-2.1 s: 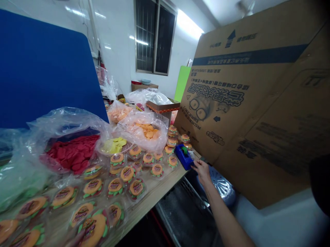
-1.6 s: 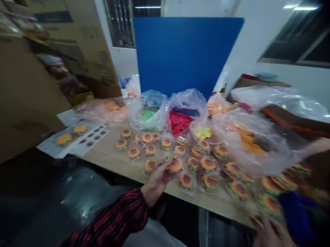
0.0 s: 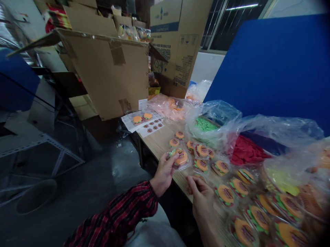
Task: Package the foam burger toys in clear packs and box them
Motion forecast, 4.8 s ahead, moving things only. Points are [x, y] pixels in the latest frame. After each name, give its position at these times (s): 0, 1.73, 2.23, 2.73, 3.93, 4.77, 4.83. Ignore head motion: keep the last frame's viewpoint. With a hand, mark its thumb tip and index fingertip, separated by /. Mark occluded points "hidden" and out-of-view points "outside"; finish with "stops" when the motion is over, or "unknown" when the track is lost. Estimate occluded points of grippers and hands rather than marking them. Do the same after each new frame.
foam burger in clear pack: [180, 158] [202, 149] stops
foam burger in clear pack: [137, 119] [138, 120] [138, 120] [145, 126] [225, 185] [224, 191] [224, 193]
left hand: [180, 154]/[179, 152] [132, 116]/[133, 118] [132, 115]/[133, 116] [140, 123]/[137, 124] [219, 164]/[231, 175] [217, 169]/[230, 182] [218, 169]/[230, 183]

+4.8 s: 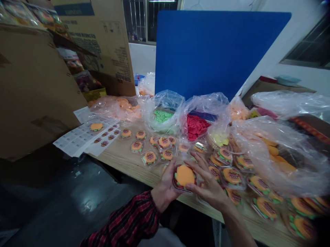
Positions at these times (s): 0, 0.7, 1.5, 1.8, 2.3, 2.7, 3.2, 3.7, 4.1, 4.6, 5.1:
foam burger in clear pack: [185, 176] [178, 172] [179, 174] [187, 180] [190, 184] [193, 186] [196, 205] [193, 194] [191, 186] [188, 176] [188, 169]
left hand: [176, 157]/[187, 164] [170, 153]/[180, 161] [177, 163]/[183, 164] [191, 186]/[194, 173] [193, 188]/[196, 176] [196, 192]/[196, 180] [199, 209]/[201, 196] [197, 201]/[195, 190] [197, 192]/[198, 181] [194, 179]/[193, 170] [193, 170]/[191, 163]
right hand: [186, 184]/[185, 163] [199, 163]/[197, 157] [194, 181]/[183, 171] [195, 169]/[193, 173] [199, 172]/[197, 177] [200, 171]/[201, 178] [186, 183]/[187, 189] [199, 180]/[202, 185] [204, 169]/[205, 179] [201, 171]/[199, 181] [203, 175]/[199, 185]

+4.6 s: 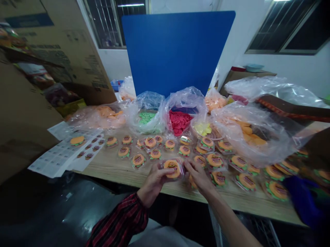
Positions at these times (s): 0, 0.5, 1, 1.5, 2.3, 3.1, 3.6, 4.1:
foam burger in clear pack: [172, 169] [171, 162] [171, 162] [181, 174] [223, 197] [214, 185] [203, 171] [181, 167]
left hand: [175, 170]/[176, 162] [174, 161]/[173, 156] [174, 163]/[173, 158] [187, 177]/[186, 165] [233, 198]/[224, 189] [218, 181]/[213, 174] [205, 166]/[200, 162] [183, 164]/[182, 160]
right hand: [182, 161]/[183, 170] [184, 164]/[183, 174] [179, 167]/[179, 175] [189, 164]/[191, 170] outside outside [281, 206]/[277, 211] [187, 176]/[187, 184]

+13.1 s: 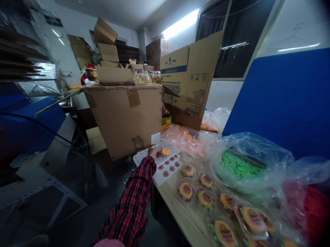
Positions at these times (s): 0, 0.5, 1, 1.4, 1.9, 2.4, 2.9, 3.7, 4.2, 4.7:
foam burger in clear pack: [165, 152] [162, 154] [172, 194] outside outside outside outside outside outside outside
left hand: [159, 145]/[159, 147] [158, 149]/[158, 150] [166, 187]/[164, 187] outside outside outside outside outside outside outside

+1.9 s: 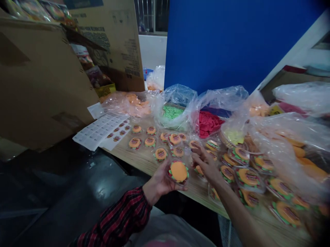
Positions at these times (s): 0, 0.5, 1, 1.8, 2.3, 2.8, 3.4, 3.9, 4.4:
foam burger in clear pack: [178, 172] [188, 171] [197, 176] [192, 165] [189, 166] [191, 169] [207, 189] [207, 188] [207, 204]
left hand: [171, 156]/[184, 165] [185, 162]/[191, 162] [200, 178]/[200, 167] [188, 160]/[192, 157] [187, 160]/[189, 156] [190, 162]/[192, 159] [208, 191]/[211, 180] [212, 195]/[211, 178] [209, 206]/[212, 196]
right hand: [193, 156]/[191, 144] [201, 173]/[191, 163] [207, 169]/[205, 174] [209, 184]/[207, 174] [196, 186]/[196, 172] [203, 190]/[195, 177] [212, 172]/[210, 176] [214, 173]/[214, 180] [205, 184]/[203, 186]

